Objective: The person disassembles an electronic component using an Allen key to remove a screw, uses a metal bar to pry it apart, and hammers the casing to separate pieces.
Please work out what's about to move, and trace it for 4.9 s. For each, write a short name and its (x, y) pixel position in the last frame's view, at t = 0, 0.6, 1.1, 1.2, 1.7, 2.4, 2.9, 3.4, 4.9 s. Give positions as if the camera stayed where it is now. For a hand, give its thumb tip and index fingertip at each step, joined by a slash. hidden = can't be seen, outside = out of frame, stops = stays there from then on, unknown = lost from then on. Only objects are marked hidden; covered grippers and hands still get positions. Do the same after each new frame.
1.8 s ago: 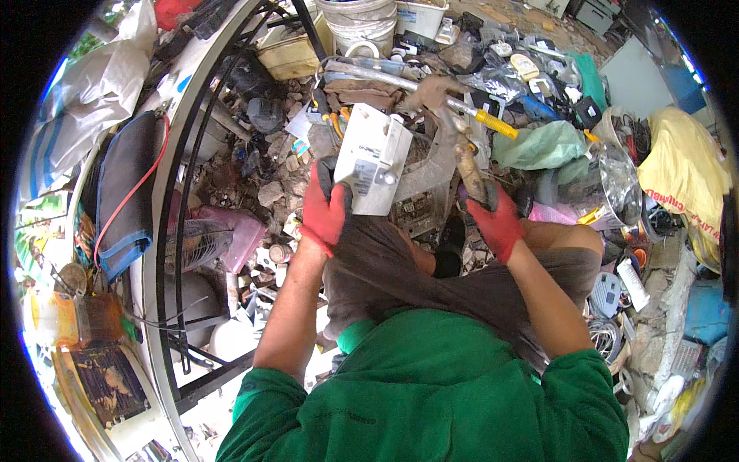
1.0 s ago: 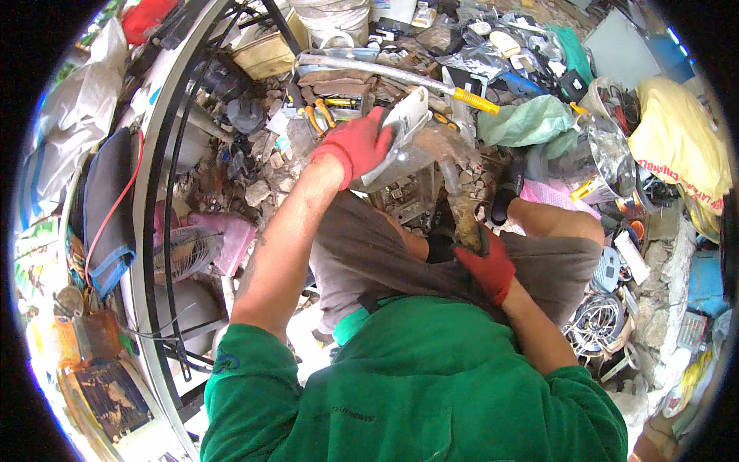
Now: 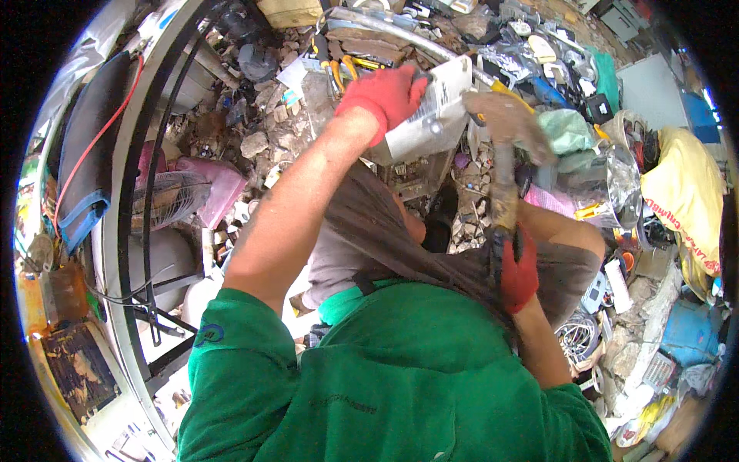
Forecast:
white plastic casing: (431, 111) (434, 106) (441, 114) (436, 112) (426, 119) (410, 123) (408, 121) (397, 123) (415, 108)
claw hammer with wooden handle: (505, 179) (608, 189) (629, 179) (559, 179) (597, 182) (522, 164) (461, 181) (478, 183) (476, 139)
barcode sticker label: (427, 98) (425, 104) (430, 107) (426, 105) (408, 114) (393, 122) (389, 120) (383, 131) hidden
left hand: (426, 82)/(408, 80) (430, 77)/(418, 73) (434, 81)/(420, 74) (432, 82)/(417, 77) (419, 91)/(393, 95) (379, 117)/(348, 117) (385, 127)/(355, 105) (379, 125)/(378, 121) (426, 156)/(377, 108)
right hand: (501, 242)/(515, 219) (499, 242)/(514, 223) (564, 231)/(543, 205) (522, 229)/(528, 209) (549, 247)/(555, 226) (521, 215)/(522, 198) (472, 214)/(473, 212) (481, 213)/(477, 210) (482, 183)/(485, 170)

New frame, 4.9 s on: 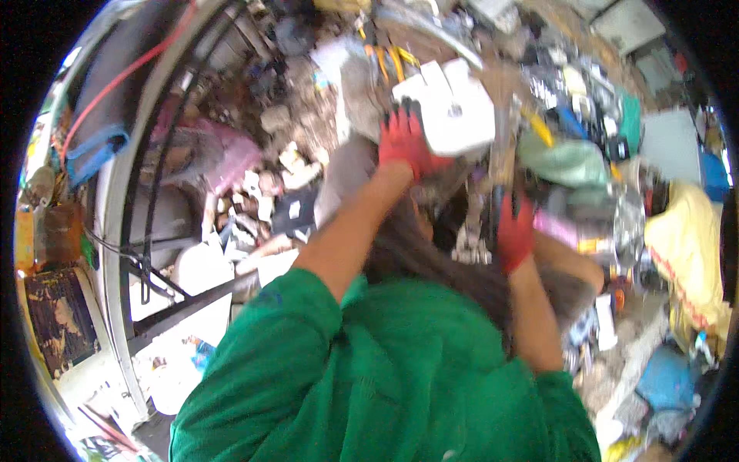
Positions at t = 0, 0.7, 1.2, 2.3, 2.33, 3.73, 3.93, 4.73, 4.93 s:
white plastic casing: (448, 109) (446, 109) (451, 107) (458, 110) (459, 109) (444, 74) (438, 72) (457, 80) (450, 81)
claw hammer with wooden handle: (503, 150) (496, 150) (502, 150) (537, 165) (531, 169) (528, 182) (522, 182) stops
left hand: (450, 157)/(411, 101) (456, 147)/(420, 92) (454, 149)/(414, 94) (454, 163)/(436, 103) (454, 164)/(439, 104) (382, 105)/(402, 68) (378, 96)/(393, 72) (400, 88)/(404, 65) (403, 94)/(397, 69)
right hand: (502, 193)/(506, 181) (509, 186)/(508, 183) (511, 185)/(514, 182) (536, 205)/(522, 201) (529, 208)/(515, 206) (502, 232)/(514, 213) (500, 233)/(509, 213) stops

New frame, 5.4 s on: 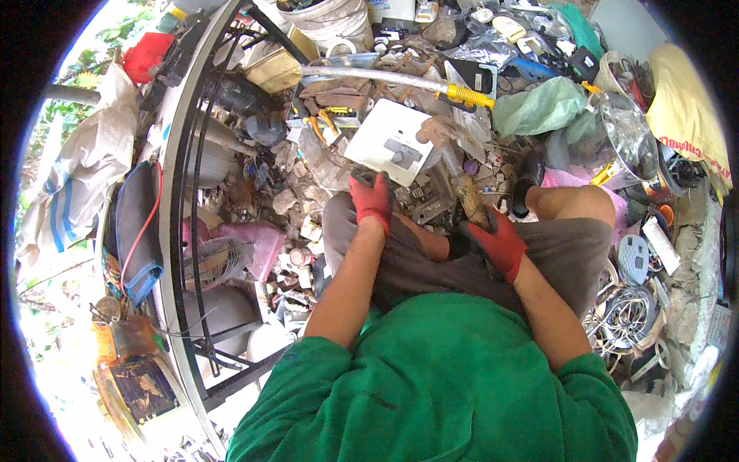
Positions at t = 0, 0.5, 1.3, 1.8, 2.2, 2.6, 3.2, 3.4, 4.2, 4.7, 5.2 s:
white plastic casing: (391, 141) (395, 137) (397, 141) (378, 139) (353, 132) (363, 130) (391, 139) (393, 135) (386, 133) (386, 130) (388, 136)
claw hammer with wooden handle: (461, 180) (433, 175) (439, 142) (446, 181) (438, 153) (425, 158) (452, 139) (456, 136) (443, 154) (534, 84) (475, 68)
left hand: (382, 176)/(359, 166) (367, 154)/(345, 141) (364, 150)/(347, 140) (352, 154)/(332, 158) (336, 157)/(330, 158) (352, 159)/(338, 165) (344, 150)/(327, 157) (358, 154)/(335, 155) (385, 167)/(363, 154) stops
right hand: (469, 227)/(483, 207) (450, 205)/(460, 197) (462, 174)/(460, 171) (460, 202)/(468, 197) (455, 183)/(457, 181) (442, 179)/(454, 175) (471, 163)/(468, 169) (474, 167)/(469, 168) (462, 181)/(477, 179) (478, 174)/(490, 140) (467, 155)/(476, 122)

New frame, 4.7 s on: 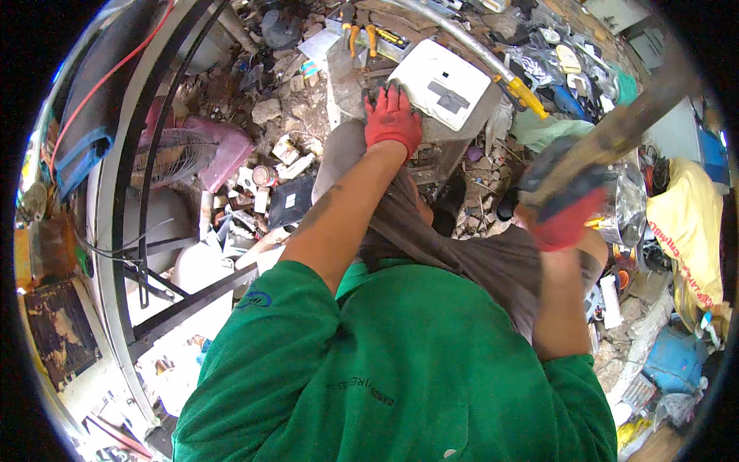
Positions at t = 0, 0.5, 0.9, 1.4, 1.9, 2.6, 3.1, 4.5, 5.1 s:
white plastic casing: (440, 83) (441, 90) (441, 72) (441, 72) (441, 72) (429, 66) (417, 63) (352, 52) (479, 128)
claw hammer with wooden handle: (612, 136) (588, 96) (483, 123) (475, 137) (616, 113) (505, 141) (490, 153) (475, 141) (482, 126)
left hand: (415, 117)/(398, 92) (413, 118)/(398, 91) (422, 115)/(406, 87) (424, 117)/(408, 89) (424, 119)/(405, 90) (405, 95)/(368, 73) (369, 53)/(362, 56) (319, 116)/(316, 89) (388, 154)/(399, 103)
right hand: (524, 173)/(543, 150) (539, 156)/(553, 132) (484, 162)/(494, 156) (470, 167)/(483, 163) (542, 147)/(558, 130) (510, 186)/(509, 176) (489, 189)/(494, 184) (476, 182)/(500, 158) (516, 154)/(471, 139)

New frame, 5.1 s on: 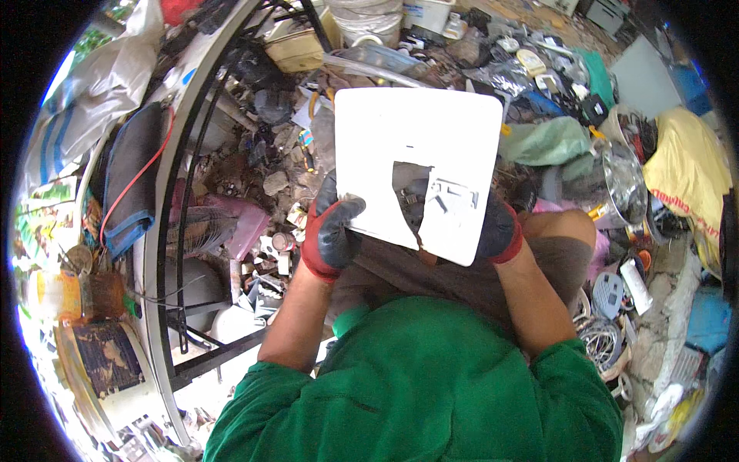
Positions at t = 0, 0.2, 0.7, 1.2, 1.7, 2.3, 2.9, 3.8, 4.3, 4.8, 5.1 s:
white plastic casing: (418, 167) (434, 187) (418, 210) (397, 223) (411, 187) (400, 178) (425, 187) (427, 199) (434, 192) (426, 188) (419, 187)
barcode sticker label: hidden hidden hidden hidden (399, 218) (390, 211) (374, 207) (372, 214) (378, 194) (378, 208) (370, 206)
left hand: (357, 208)/(360, 164) (372, 207)/(389, 177) (372, 197)/(374, 188) (365, 215)/(365, 206) (374, 238)/(375, 212) (373, 233)/(372, 201) (345, 223)/(364, 197) (371, 245)/(351, 203) (375, 236)/(367, 212) (357, 226)/(360, 220) (353, 225)/(357, 218)
right hand: (468, 177)/(426, 177) (481, 211)/(425, 191) (452, 304)/(424, 240) (422, 288)/(398, 230) (405, 248)/(409, 204) (460, 222)/(459, 194) (477, 229)/(480, 188) (462, 257)/(480, 196) (461, 254)/(480, 198) (464, 226)/(467, 195) (462, 223)/(458, 192)

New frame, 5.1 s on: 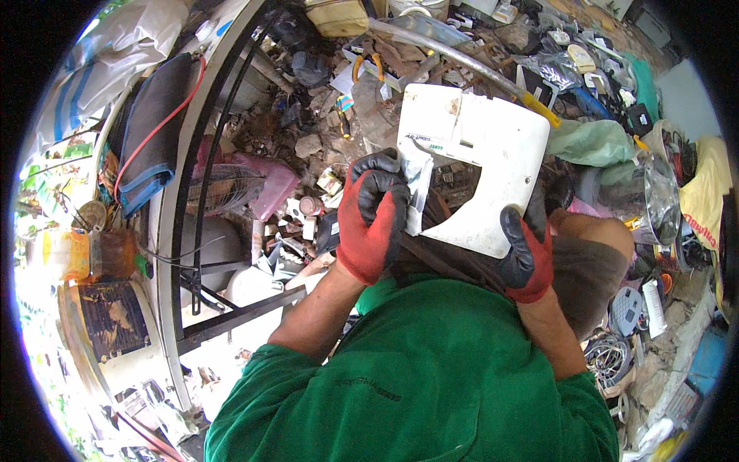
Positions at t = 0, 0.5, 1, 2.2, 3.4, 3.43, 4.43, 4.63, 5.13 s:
white plastic casing: (471, 166) (473, 174) (467, 171) (409, 238) (424, 238) (422, 237) (395, 228) (398, 230) (404, 228)
barcode sticker label: (416, 179) (420, 175) (419, 182) (420, 220) (440, 226) (450, 221) (572, 172) (556, 186) (537, 137)
left hand: (395, 197)/(400, 190) (409, 210)/(405, 187) (398, 208)/(393, 189) (389, 218)/(405, 201) (387, 209)/(403, 203) (381, 208)/(395, 200) (334, 190)/(350, 183) (334, 191)/(350, 182) (348, 192)/(364, 183)
right hand: (511, 211)/(510, 178) (501, 216)/(505, 184) (503, 215)/(501, 182) (435, 252)/(426, 224) (466, 236)/(468, 217) (477, 228)/(479, 209) (570, 181)/(577, 172) (566, 182)/(567, 168) (527, 142)/(535, 138)

